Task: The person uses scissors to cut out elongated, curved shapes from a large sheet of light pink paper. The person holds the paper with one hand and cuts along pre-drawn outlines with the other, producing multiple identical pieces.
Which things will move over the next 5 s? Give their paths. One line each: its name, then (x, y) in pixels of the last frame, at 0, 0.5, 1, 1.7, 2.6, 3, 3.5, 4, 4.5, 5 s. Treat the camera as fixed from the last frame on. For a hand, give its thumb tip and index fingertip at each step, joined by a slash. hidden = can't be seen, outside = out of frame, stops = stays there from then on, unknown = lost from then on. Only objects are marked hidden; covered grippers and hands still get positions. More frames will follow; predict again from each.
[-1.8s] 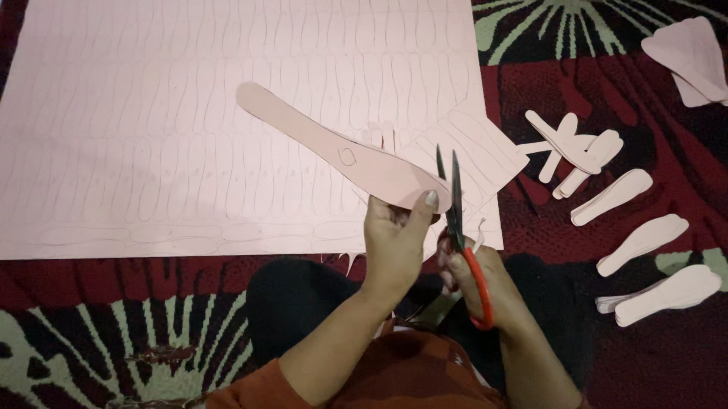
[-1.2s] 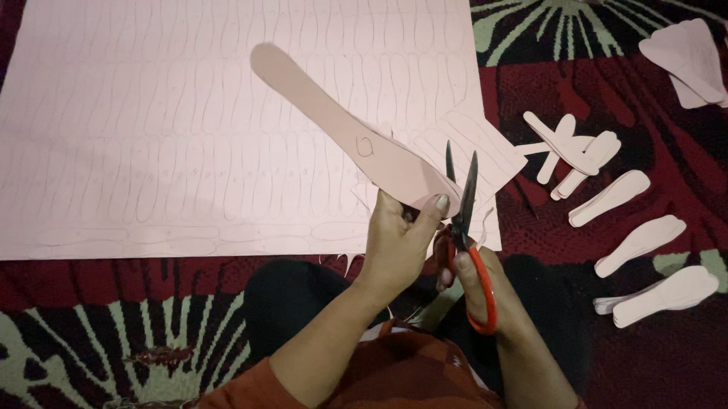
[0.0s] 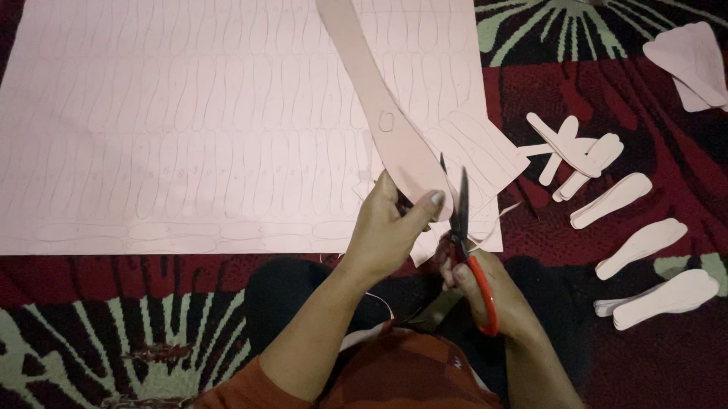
orange-handled scissors: (463, 244) (466, 243) (464, 240) (454, 260) (447, 261) (462, 262) (461, 261) (454, 260) (464, 259) (464, 255)
elongated pink paper cutout: (386, 118) (407, 126) (403, 125) (412, 168) (409, 172) (438, 189) (433, 188) (425, 199) (442, 218) (439, 216)
left hand: (439, 195)/(428, 177) (449, 209)/(439, 188) (438, 200)/(434, 188) (425, 225)/(418, 187) (413, 204)/(410, 179) (439, 227)/(430, 191) (435, 226)/(429, 192) (427, 210)/(420, 178) (444, 227)/(435, 188) (432, 206)/(426, 175)
right hand: (455, 263)/(447, 273) (453, 260)/(455, 280) (453, 257)/(450, 274) (448, 277)/(433, 277) (433, 282)/(432, 281) (437, 271)/(433, 243) (453, 281)/(441, 265) (444, 278)/(432, 254) (438, 282)/(438, 255) (445, 280)/(441, 268)

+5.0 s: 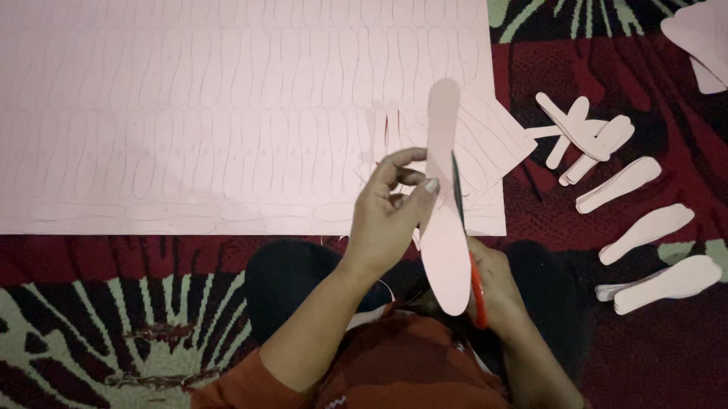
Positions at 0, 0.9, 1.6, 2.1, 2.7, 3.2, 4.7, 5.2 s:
orange-handled scissors: (466, 239) (471, 202) (475, 204) (467, 216) (520, 193) (473, 197) (624, 210) (581, 203)
elongated pink paper cutout: (442, 199) (461, 225) (461, 245) (450, 229) (463, 166) (388, 140) (388, 140) hidden
pink paper sheet with one row of outlines: (483, 145) (483, 145) (483, 145) (483, 145) (483, 145) (483, 145) (565, 91) (499, 86)
left hand: (437, 189)/(431, 157) (449, 207)/(444, 175) (453, 206)/(448, 178) (439, 190)/(429, 168) (422, 144)/(420, 129) (411, 218)/(392, 218) (398, 178)/(388, 173) (410, 189)/(398, 170)
right hand: (446, 264)/(443, 252) (454, 255)/(444, 249) (452, 235)/(437, 230) (461, 243)/(449, 247) (473, 221)/(474, 213) (449, 187)/(461, 197) (560, 188)/(595, 189) (499, 189)/(527, 186)

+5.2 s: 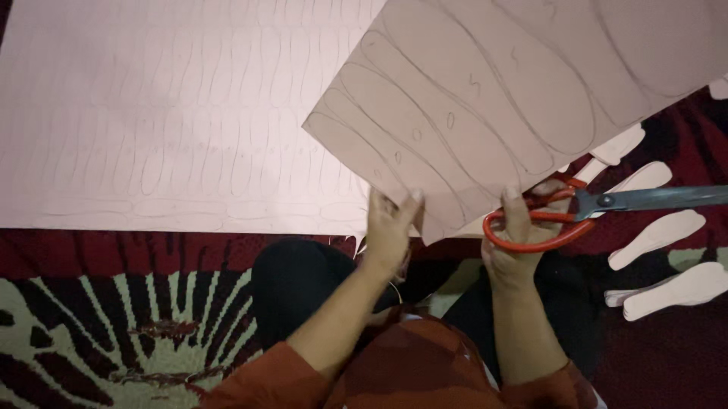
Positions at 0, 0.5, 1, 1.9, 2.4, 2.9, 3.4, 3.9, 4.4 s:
orange-handled scissors: (591, 207) (445, 236) (439, 243) (448, 248) (434, 259) (444, 256) (444, 258) (445, 252) (444, 248)
pink paper sheet with one row of outlines: (518, 85) (405, 52) (485, 71) (507, 94) (525, 111) (515, 102) (512, 107) (503, 96) (499, 93)
left hand: (418, 190)/(406, 171) (349, 146)/(337, 131) (389, 177)/(382, 159) (400, 190)/(401, 174) (391, 190)/(399, 184) (391, 189)/(396, 177) (395, 193)/(396, 173) (398, 189)/(399, 171) (395, 183)/(395, 162)
right hand: (509, 192)/(536, 189) (435, 254)/(421, 243) (428, 266)/(420, 250) (440, 272)/(427, 257) (416, 272)/(431, 262) (429, 274)/(426, 266) (431, 278)/(423, 263) (431, 267)/(426, 273) (429, 268)/(435, 284)

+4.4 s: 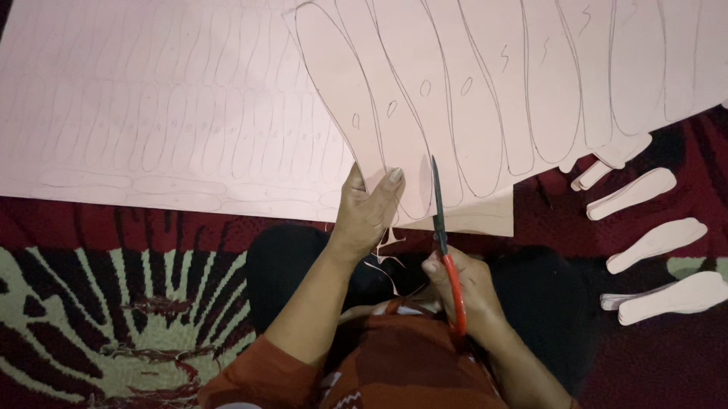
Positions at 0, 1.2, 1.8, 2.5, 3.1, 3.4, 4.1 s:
orange-handled scissors: (442, 242) (467, 249) (471, 249) (471, 250) (471, 246) (470, 257) (474, 247)
pink paper sheet with one row of outlines: (507, 74) (547, 92) (559, 109) (561, 111) (549, 102) (524, 108) (560, 138)
left hand: (397, 173)/(398, 151) (429, 195)/(429, 170) (426, 184)/(421, 160) (429, 183)/(423, 159) (417, 163)/(408, 139) (418, 168)/(406, 138) (440, 187)/(440, 167)
right hand: (426, 261)/(431, 278) (454, 266)/(445, 275) (462, 267)/(443, 274) (465, 273)/(451, 282) (456, 268)/(453, 279) (474, 274)/(438, 275) (484, 266)/(442, 272)

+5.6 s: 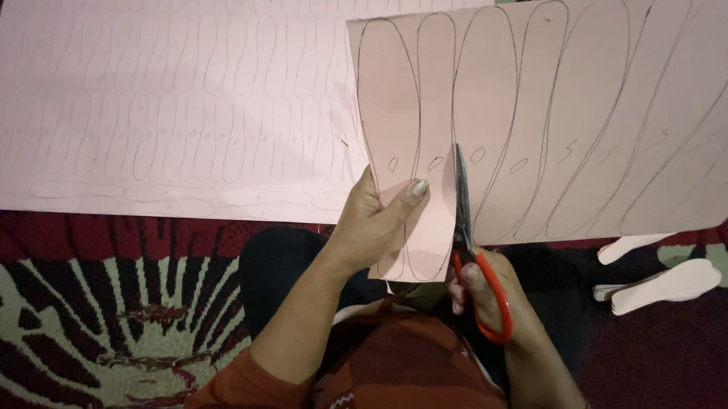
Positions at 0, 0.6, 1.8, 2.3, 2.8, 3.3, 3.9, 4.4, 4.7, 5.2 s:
orange-handled scissors: (466, 244) (467, 243) (451, 242) (450, 239) stops
pink paper sheet with one row of outlines: (544, 131) (540, 125) (524, 154) (528, 153) (528, 164) (525, 161) (518, 167) (518, 170) (518, 167) (524, 181)
left hand: (423, 184)/(425, 164) (422, 179)/(421, 166) (399, 165)/(400, 159) (401, 173)/(407, 167) (408, 183)/(417, 182) (407, 178)/(417, 180) (407, 170)/(406, 165) (403, 172)/(407, 168) stops
right hand: (468, 263)/(448, 278) (456, 259)/(455, 277) (435, 256)/(432, 271) (437, 255)/(428, 257) (432, 251)/(422, 244) (433, 252)/(423, 244) (425, 250)/(417, 243) (428, 250)/(419, 249) (427, 258)/(417, 252) (426, 257)/(422, 251)

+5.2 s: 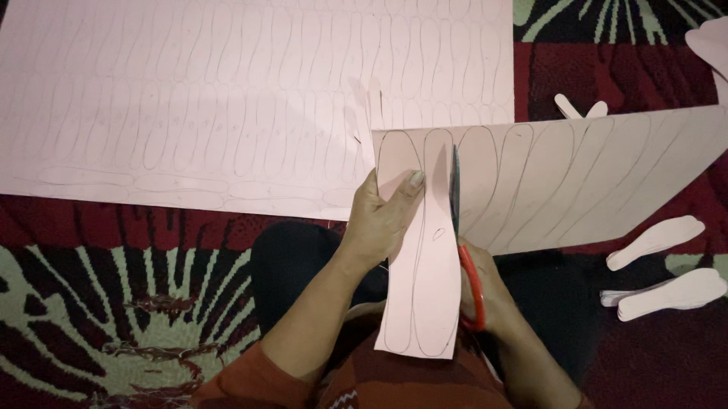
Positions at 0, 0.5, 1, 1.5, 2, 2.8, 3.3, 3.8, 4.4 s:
orange-handled scissors: (460, 236) (459, 235) (461, 232) (462, 227) (466, 220) (466, 220) (461, 211) (452, 194) (422, 209)
pink paper sheet with one row of outlines: (540, 185) (540, 184) (545, 182) (548, 185) (558, 189) (554, 186) (536, 180) (502, 189) (465, 199)
pink paper strip with two outlines: hidden hidden hidden hidden hidden hidden hidden (391, 252) (359, 260)
left hand: (417, 175)/(423, 164) (419, 174)/(425, 169) (424, 174)/(427, 171) (430, 180)/(434, 173) (435, 186)/(437, 182) (435, 186)/(435, 183) (431, 191)/(429, 187) (404, 185)/(408, 178) (376, 201)/(388, 179)
right hand: (436, 257)/(430, 250) (435, 253)/(427, 250) (441, 247)/(431, 247) (435, 245)/(430, 239) (440, 235)/(434, 235) (444, 234)/(437, 240) (434, 226)/(430, 228) (442, 209)/(430, 223) (413, 234)/(397, 220)

